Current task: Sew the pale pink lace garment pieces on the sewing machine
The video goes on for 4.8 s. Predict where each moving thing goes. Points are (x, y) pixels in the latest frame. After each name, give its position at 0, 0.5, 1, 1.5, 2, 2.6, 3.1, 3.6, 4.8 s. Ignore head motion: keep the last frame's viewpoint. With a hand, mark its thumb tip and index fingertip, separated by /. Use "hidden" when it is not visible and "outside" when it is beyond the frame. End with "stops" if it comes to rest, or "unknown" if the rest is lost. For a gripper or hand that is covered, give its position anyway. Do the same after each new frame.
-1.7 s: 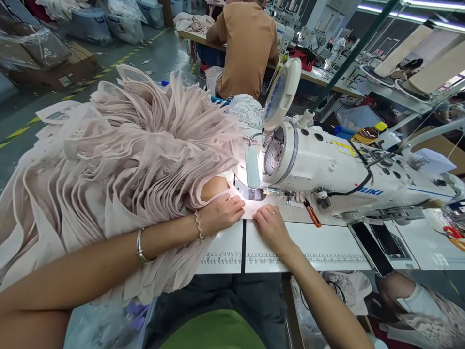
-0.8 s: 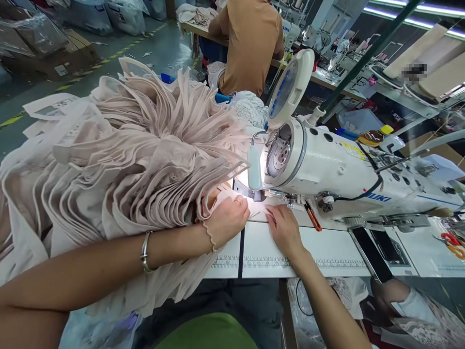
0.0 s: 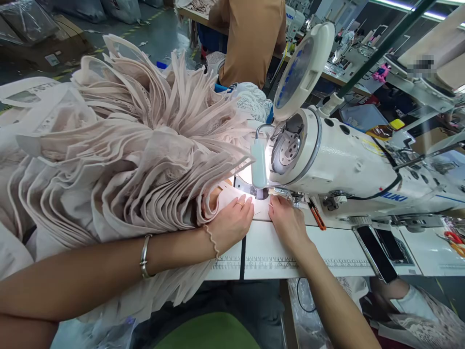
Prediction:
pale pink lace garment piece: (251, 206) (243, 199) (241, 199) (240, 198) (243, 201) (244, 200) (245, 200) (244, 198) (241, 193)
left hand: (245, 214)/(252, 206) (243, 208)/(257, 204) (247, 218)/(257, 208) (250, 216)/(258, 207) (252, 213)/(258, 206) (251, 210)/(258, 203) (253, 207)/(258, 201) (253, 205)/(255, 201) (242, 197)/(248, 198)
right hand: (276, 207)/(269, 204) (261, 205)/(260, 205) (263, 203)/(259, 204) (261, 213)/(254, 200) (265, 204)/(253, 195) (269, 205)/(254, 194) (270, 205)/(254, 191) (268, 203)/(254, 193) (257, 206)/(253, 200)

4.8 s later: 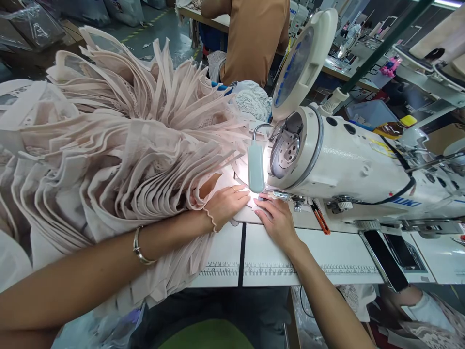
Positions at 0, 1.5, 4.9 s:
pale pink lace garment piece: (241, 196) (241, 192) (238, 184)
right hand: (258, 208)/(253, 202) (265, 207)/(258, 209) (271, 208)/(256, 195)

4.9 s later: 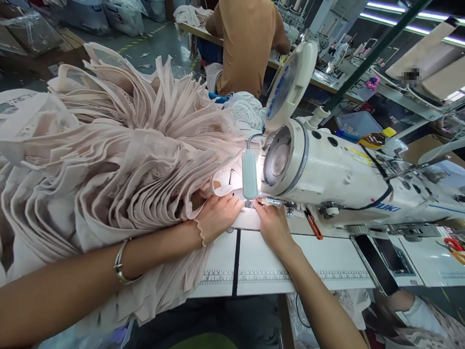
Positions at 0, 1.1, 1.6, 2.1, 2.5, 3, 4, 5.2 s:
pale pink lace garment piece: (232, 190) (233, 175) (233, 175) hidden hidden hidden hidden hidden
pale pink lace garment piece: hidden (230, 197) (231, 192) (235, 209) (240, 210) (241, 211) (231, 205) (238, 204)
right hand: (265, 214)/(250, 201) (266, 214)/(250, 199) (257, 207)/(250, 203) (274, 218)/(272, 222) (265, 218)/(259, 212) (261, 217)/(260, 222) (257, 213)/(254, 212) (264, 212)/(251, 202)

